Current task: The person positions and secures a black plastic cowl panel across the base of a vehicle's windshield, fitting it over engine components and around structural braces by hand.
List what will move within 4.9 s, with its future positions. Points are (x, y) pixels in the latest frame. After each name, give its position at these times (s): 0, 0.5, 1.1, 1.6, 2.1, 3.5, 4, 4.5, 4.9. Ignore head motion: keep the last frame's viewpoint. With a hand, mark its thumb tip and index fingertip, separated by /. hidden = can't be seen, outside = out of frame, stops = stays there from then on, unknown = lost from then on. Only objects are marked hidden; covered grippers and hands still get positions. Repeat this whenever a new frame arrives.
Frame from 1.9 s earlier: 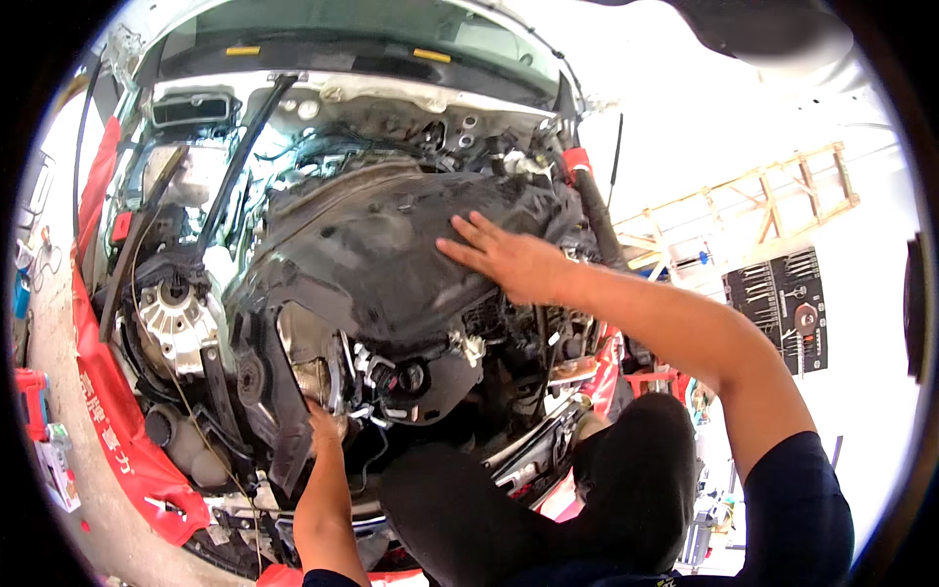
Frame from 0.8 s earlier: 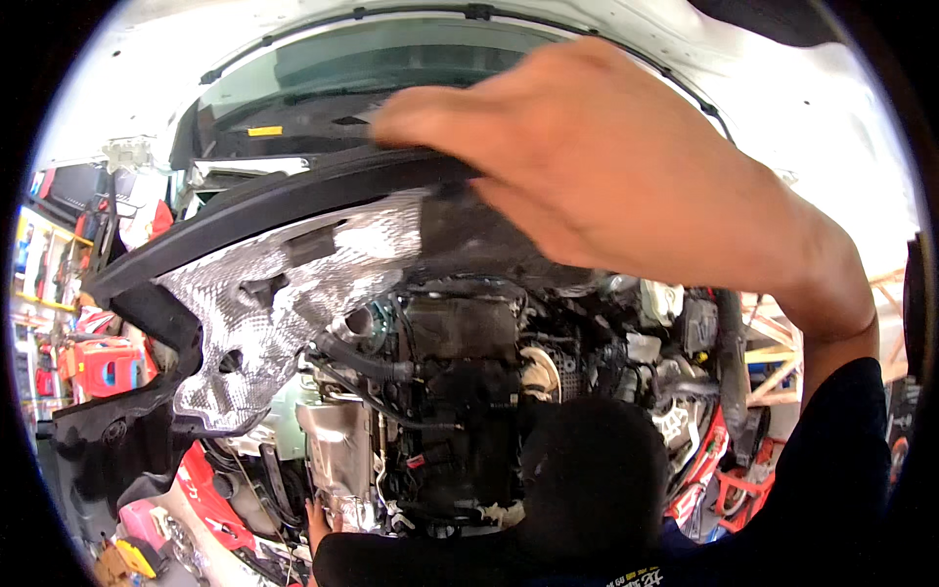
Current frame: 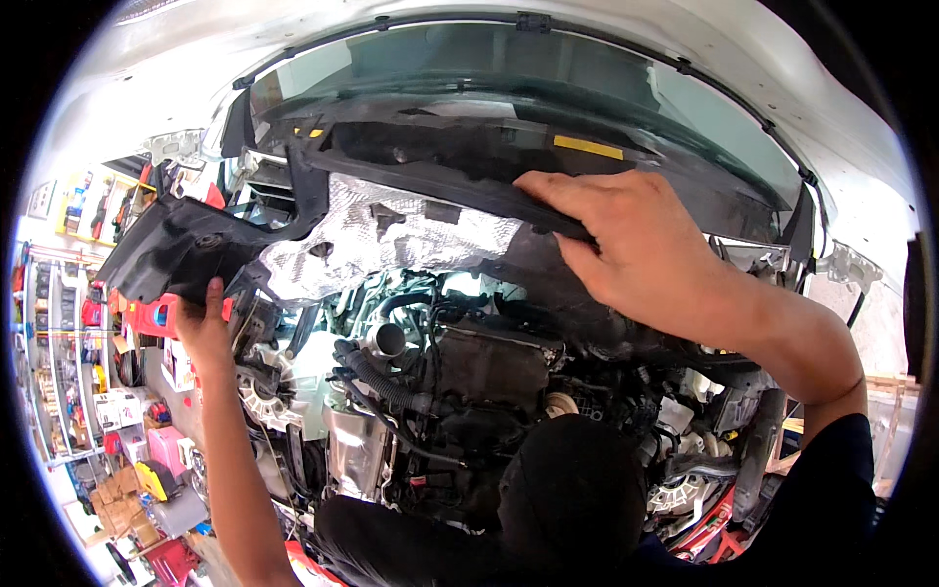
black plastic cowl panel with foil heat shield: (433, 235) (423, 260) (439, 238) (428, 245) (396, 248) (428, 313) (436, 317) (481, 319) (482, 339)
left hand: (213, 281)/(207, 276) (253, 305)/(242, 299) (430, 284)/(402, 288) (425, 307)/(412, 294) (426, 303)/(419, 295) (262, 342)/(265, 367) (315, 366)/(280, 314) (366, 354)/(392, 305) (357, 359)/(395, 309)
right hand: (570, 238)/(532, 186) (583, 302)/(565, 259) (595, 291)/(581, 249) (599, 288)/(583, 247) (510, 247)/(485, 213) (499, 351)/(456, 312) (457, 369)/(429, 335) (643, 407)/(649, 321) (676, 411)/(661, 389)

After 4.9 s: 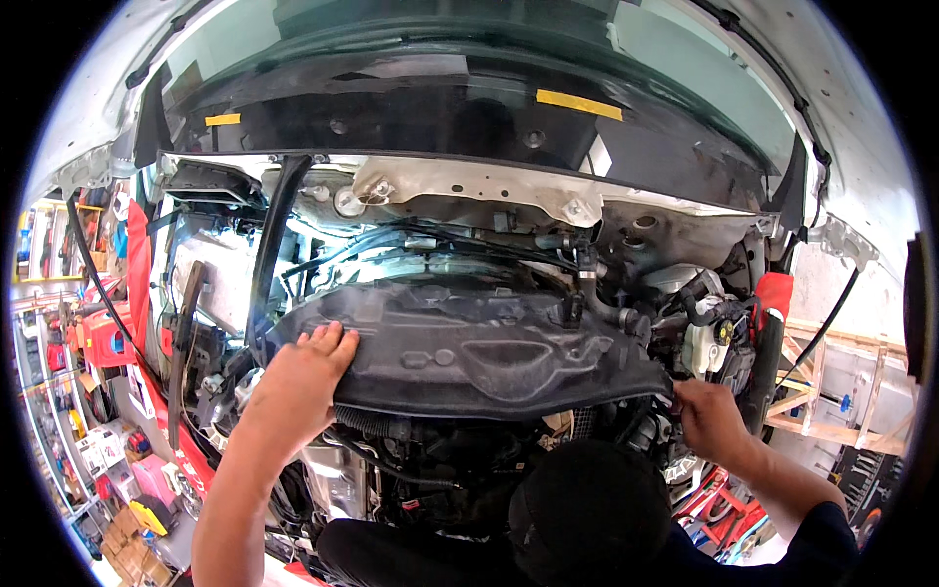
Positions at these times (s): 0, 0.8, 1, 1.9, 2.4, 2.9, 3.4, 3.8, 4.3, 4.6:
black plastic cowl panel with foil heat shield: (462, 355) (497, 332) (484, 339) (489, 293) (508, 290) (511, 277) (516, 299) (529, 289) (520, 303) (536, 293)
left hand: (315, 397)/(349, 329) (338, 347)/(381, 293) (324, 353)/(371, 293) (333, 293)/(381, 258) (364, 296)/(401, 244) (254, 319)/(234, 298) (251, 321)/(232, 309) (258, 299)/(228, 297) (266, 322)/(236, 330) (257, 296)/(229, 289)
right hand: (686, 406)/(668, 384) (696, 431)/(694, 419) (691, 452)/(689, 439) (711, 416)/(708, 406) (703, 395)/(701, 386) (709, 374)/(708, 365) (694, 396)/(693, 387) (692, 385)/(690, 380) (682, 402)/(680, 393) (691, 390)/(689, 385)

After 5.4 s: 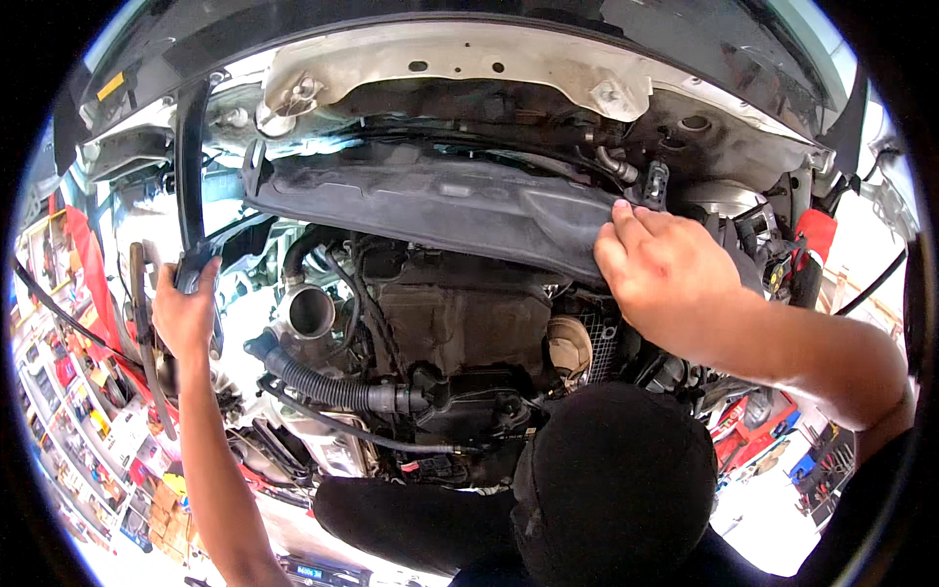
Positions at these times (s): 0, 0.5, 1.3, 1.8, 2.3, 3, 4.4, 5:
black plastic cowl panel with foil heat shield: (477, 208) (438, 199) (479, 238) (468, 181) (443, 192) (452, 226) (464, 239) (453, 223)
left hand: (212, 263)/(187, 271) (239, 284)/(211, 303) (224, 294)/(200, 304) (227, 262)/(198, 272) (225, 281)/(200, 295) (230, 292)/(208, 303) (365, 299)/(407, 215) (342, 272)/(386, 204)
right hand: (621, 272)/(605, 236) (628, 257)/(610, 238) (626, 293)/(624, 245) (623, 232)/(620, 217) (607, 245)/(601, 224) (564, 280)/(560, 246) (674, 317)/(709, 194) (668, 298)/(658, 218)

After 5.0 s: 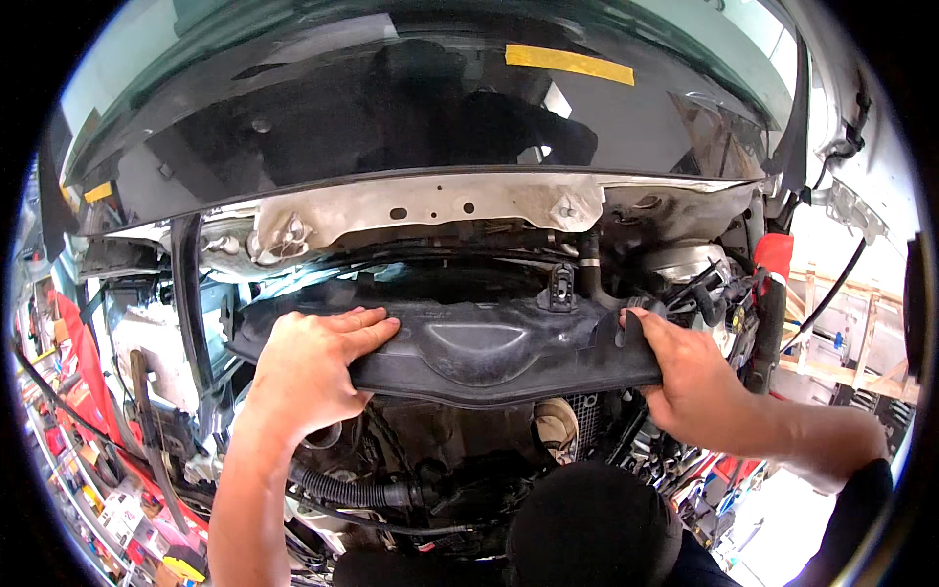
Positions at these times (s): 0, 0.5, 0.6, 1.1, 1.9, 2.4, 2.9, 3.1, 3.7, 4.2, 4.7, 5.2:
black plastic cowl panel with foil heat shield: (455, 345) (477, 365) (475, 362) (478, 346) (478, 338) (520, 319) (487, 308) (475, 305) (472, 313) (453, 343) (470, 340) (497, 358)
left hand: (355, 391)/(389, 325) (371, 397)/(407, 330) (381, 406)/(410, 339) (367, 405)/(406, 328) (368, 393)/(417, 307) (408, 384)/(453, 300) (202, 392)/(168, 371) (217, 382)/(195, 375) (215, 388)/(202, 395) (227, 407)/(214, 410) (208, 418)/(182, 415) (345, 393)/(370, 340)
right hand: (653, 382)/(640, 313) (679, 378)/(659, 314) (670, 399)/(656, 321) (677, 405)/(655, 325) (732, 378)/(699, 305) (717, 358)/(694, 293) (699, 317)/(690, 252) (697, 325)/(695, 276) (678, 334)/(681, 296) (669, 348)/(669, 298) (650, 363)/(662, 318) (644, 353)/(654, 321)

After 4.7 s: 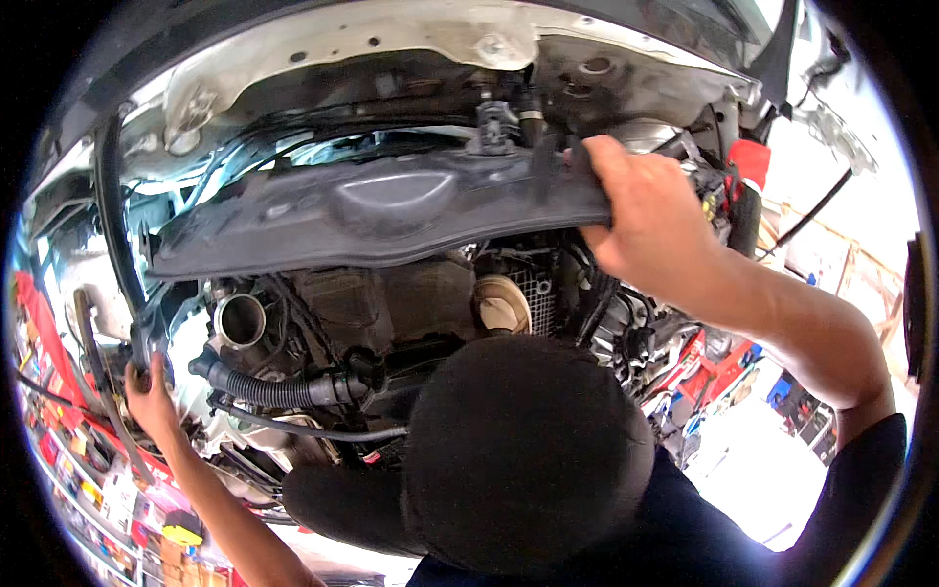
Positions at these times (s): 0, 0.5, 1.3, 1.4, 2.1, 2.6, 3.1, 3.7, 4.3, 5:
black plastic cowl panel with foil heat shield: (384, 208) (405, 213) (393, 192) (407, 197) (410, 231) (418, 245) (421, 237) (408, 218) (390, 231) (383, 204)
left hand: (149, 352)/(128, 358) (260, 281)/(278, 215) (253, 261)/(255, 203) (302, 254)/(300, 181) (425, 260)/(448, 180) (390, 297)/(438, 196) (383, 291)/(451, 194) (383, 254)/(435, 164) (405, 272)/(452, 177) (464, 207)/(475, 167)
right hand: (585, 220)/(594, 167) (577, 210)/(584, 171) (547, 271)/(541, 266) (514, 218)/(506, 219) (491, 181)/(477, 181) (576, 255)/(554, 255) (563, 220)/(553, 248) (572, 219)/(557, 242) (588, 233)/(580, 250) (613, 220)/(596, 241)

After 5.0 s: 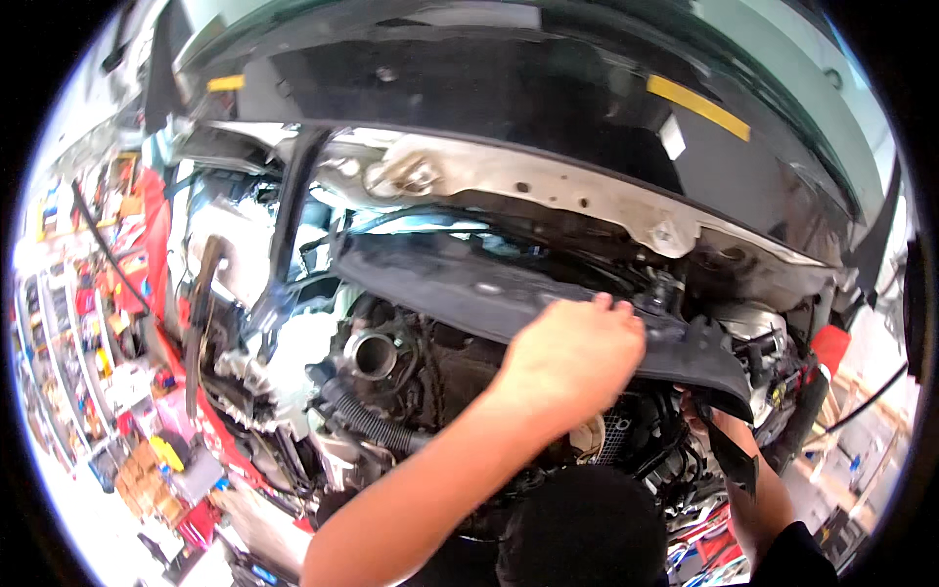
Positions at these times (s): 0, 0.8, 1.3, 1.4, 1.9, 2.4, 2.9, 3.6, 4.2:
black plastic cowl panel with foil heat shield: (521, 305) (529, 291) (528, 297) (531, 287) (535, 316) (572, 333) (558, 348) (568, 331) (567, 345)
left hand: (599, 357)/(617, 323) (308, 321)/(280, 319) (295, 329)/(273, 329) (302, 334)/(279, 333) (429, 351)/(371, 278) (496, 372)/(556, 321) (503, 380)/(540, 342) (481, 361)/(519, 332) (486, 361)/(522, 338)
right hand: (702, 376)/(680, 391) (699, 381)/(685, 385) (708, 369)/(690, 375) (706, 370)/(684, 374) (694, 363)/(680, 365) (685, 358)/(672, 366) (684, 354)/(677, 366) (683, 357)/(673, 364) (686, 356)/(673, 359)

